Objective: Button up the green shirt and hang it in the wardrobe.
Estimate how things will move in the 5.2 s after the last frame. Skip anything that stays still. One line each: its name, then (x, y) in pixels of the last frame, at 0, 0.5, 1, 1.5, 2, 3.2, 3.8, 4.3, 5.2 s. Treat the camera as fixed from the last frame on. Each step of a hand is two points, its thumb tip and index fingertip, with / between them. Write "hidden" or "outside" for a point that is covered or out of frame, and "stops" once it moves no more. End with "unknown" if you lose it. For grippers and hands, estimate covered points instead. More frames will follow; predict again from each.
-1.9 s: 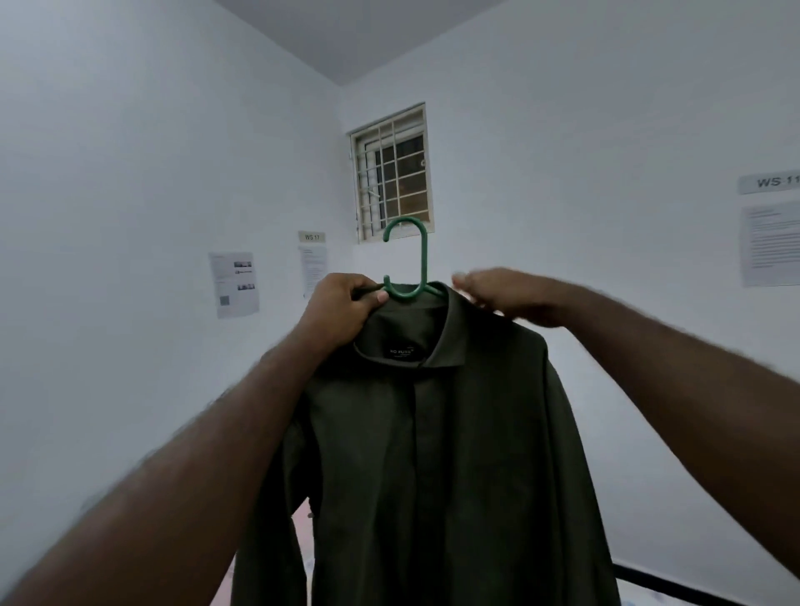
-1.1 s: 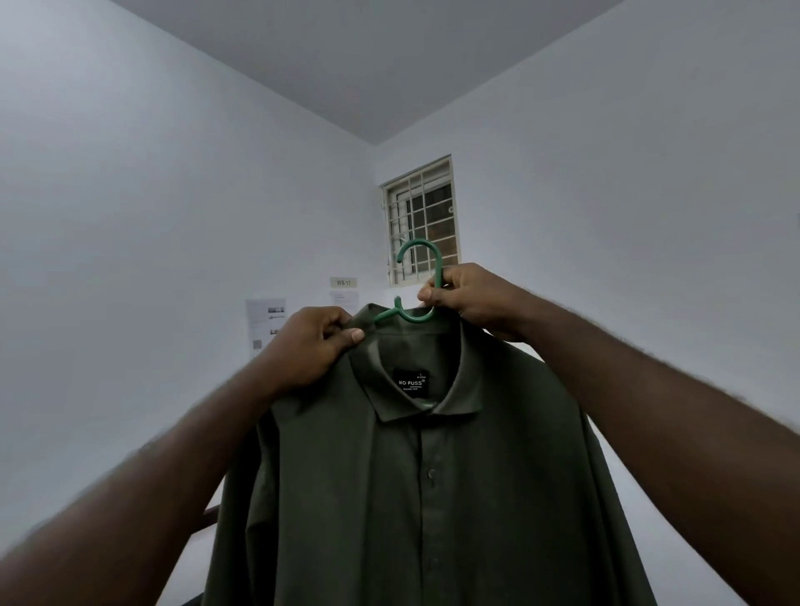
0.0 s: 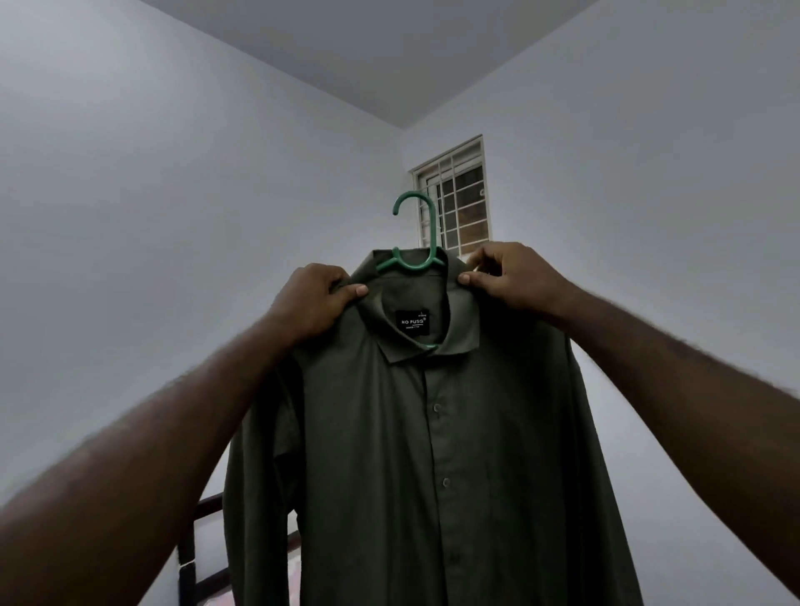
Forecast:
dark green shirt: (431, 450) (421, 459) (431, 425) (437, 437) (418, 460) (436, 494) (452, 488) (447, 490) (469, 505)
green plastic hanger: (415, 264) (413, 276) (400, 252) (405, 268) (405, 292) (421, 320) (442, 315) (440, 309) (432, 331)
left hand: (362, 286)/(345, 303) (358, 292)/(344, 306) (351, 280)/(340, 292) (348, 298)/(347, 306) (346, 310)/(349, 309) (360, 343)/(358, 343) (309, 378)/(293, 376) (355, 343)/(348, 354) (406, 315)/(396, 342)
right hand: (459, 275)/(467, 270) (416, 361)/(424, 362) (491, 250)/(485, 238) (495, 280)/(502, 289) (540, 345)/(536, 354) (470, 340)/(473, 344) (495, 335)/(491, 332) (499, 339)/(496, 348) (506, 347)/(506, 349)

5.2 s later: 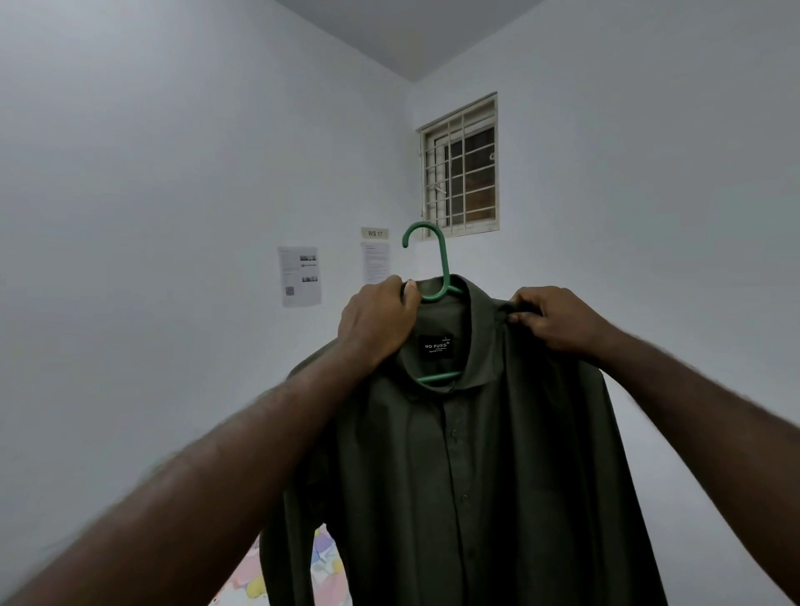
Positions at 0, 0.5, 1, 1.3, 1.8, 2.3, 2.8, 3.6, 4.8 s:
dark green shirt: (462, 469) (436, 470) (460, 442) (475, 444) outside outside outside outside hidden
green plastic hanger: (435, 295) (423, 296) (441, 272) (455, 284) outside outside outside outside hidden
left hand: (408, 277)/(397, 304) (399, 279)/(384, 312) (366, 312)/(364, 315) (381, 320)/(380, 319) outside outside outside outside unknown
right hand: (510, 315)/(509, 318) (495, 323)/(494, 326) (516, 303)/(513, 302) (527, 310)/(529, 312) outside outside outside outside unknown

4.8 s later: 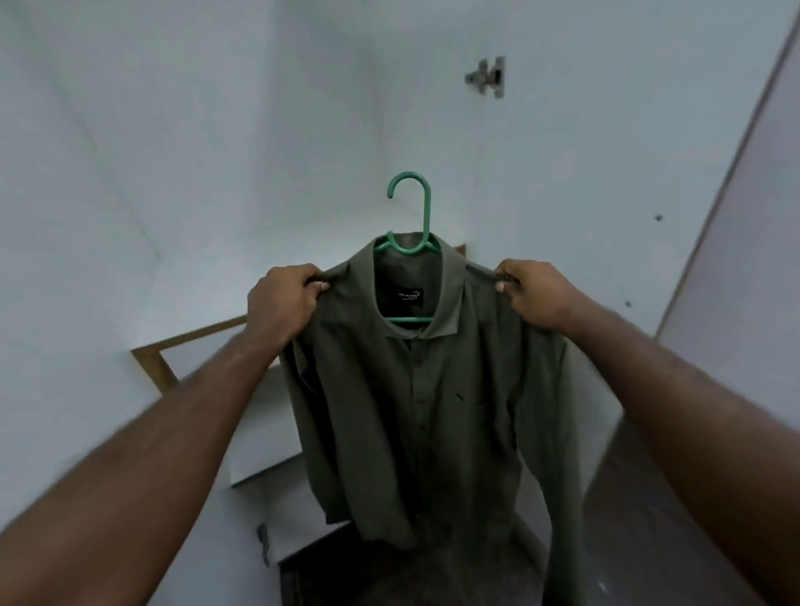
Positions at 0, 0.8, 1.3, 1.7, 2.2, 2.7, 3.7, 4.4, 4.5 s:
dark green shirt: (425, 406) (221, 47) outside outside outside outside outside outside outside
green plastic hanger: (410, 247) outside outside outside outside outside outside stops
left hand: (323, 279)/(325, 280) outside outside outside outside outside outside outside outside
right hand: (502, 282)/(496, 281) outside outside outside outside outside outside outside outside

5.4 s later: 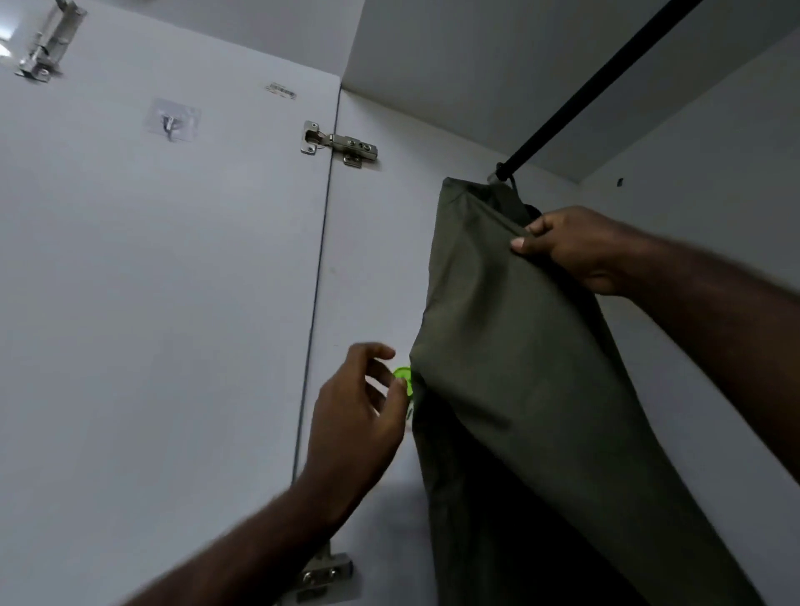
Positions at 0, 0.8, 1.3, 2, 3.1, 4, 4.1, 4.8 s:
dark green shirt: (538, 419) (497, 423) (488, 439) (501, 446) (509, 471) (481, 415) (487, 398) (496, 351)
left hand: (405, 375)/(398, 355) (338, 344)/(367, 334) (358, 351)/(355, 329) (434, 398)/(430, 349) (435, 420)/(423, 370) (507, 315)/(496, 283) (535, 315)/(536, 279) (587, 362)/(594, 321)
right hand: (506, 244)/(509, 249) (467, 312)/(505, 332) (444, 328)/(454, 302) (413, 465)/(450, 434) (446, 534)/(488, 500) (559, 431)/(567, 420) (597, 363)/(610, 356) (616, 326)/(640, 335)

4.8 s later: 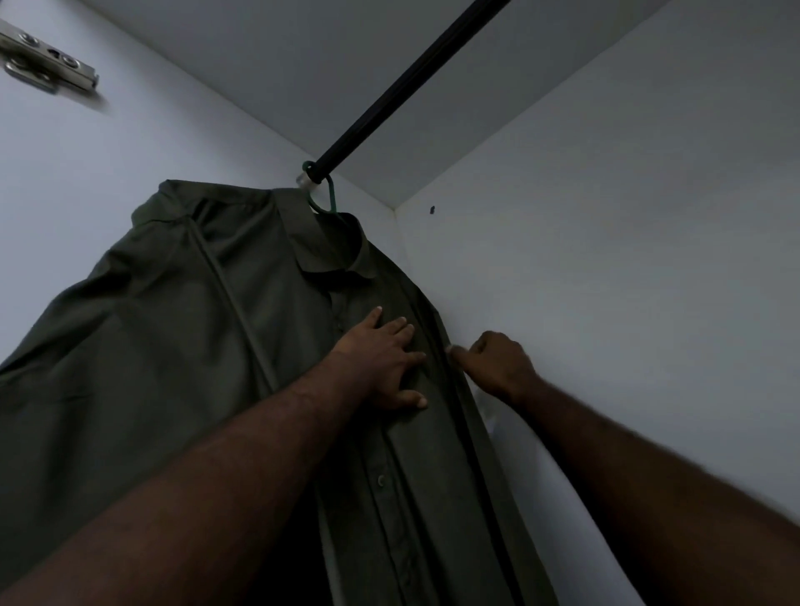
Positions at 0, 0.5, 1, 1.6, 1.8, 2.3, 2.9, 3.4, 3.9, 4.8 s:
dark green shirt: (312, 400) (331, 409) (356, 401) (271, 563) (258, 601) outside (318, 569) (320, 543) (282, 533) (272, 544)
left hand: (426, 396)/(426, 345) (424, 404)/(422, 356) (490, 281)/(484, 345) outside/(591, 583) outside outside outside outside outside/(420, 591) outside
right hand: (449, 349)/(470, 358) (531, 342)/(529, 340) (515, 329)/(496, 327) outside outside unknown

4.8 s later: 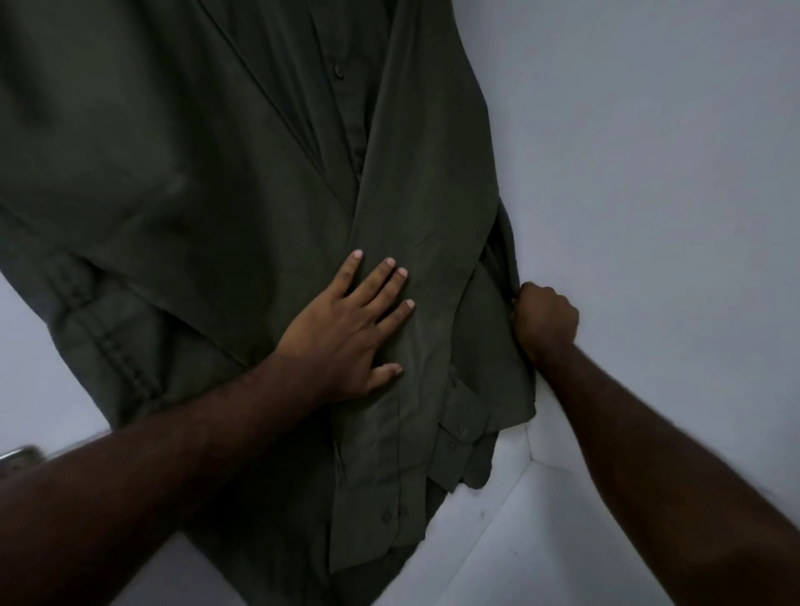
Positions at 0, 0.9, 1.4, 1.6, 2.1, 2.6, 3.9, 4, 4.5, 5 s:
dark green shirt: (300, 237) (275, 245) (284, 240) (301, 248) (274, 108) (229, 90) (210, 201) (210, 201) hidden hidden
left hand: (402, 365)/(406, 295) (353, 412)/(366, 335) (352, 405)/(343, 310) (359, 386)/(349, 319) outside outside unknown
right hand: (525, 300)/(531, 306) (457, 317)/(478, 287) (363, 352)/(396, 294) (364, 356)/(393, 305) outside outside unknown

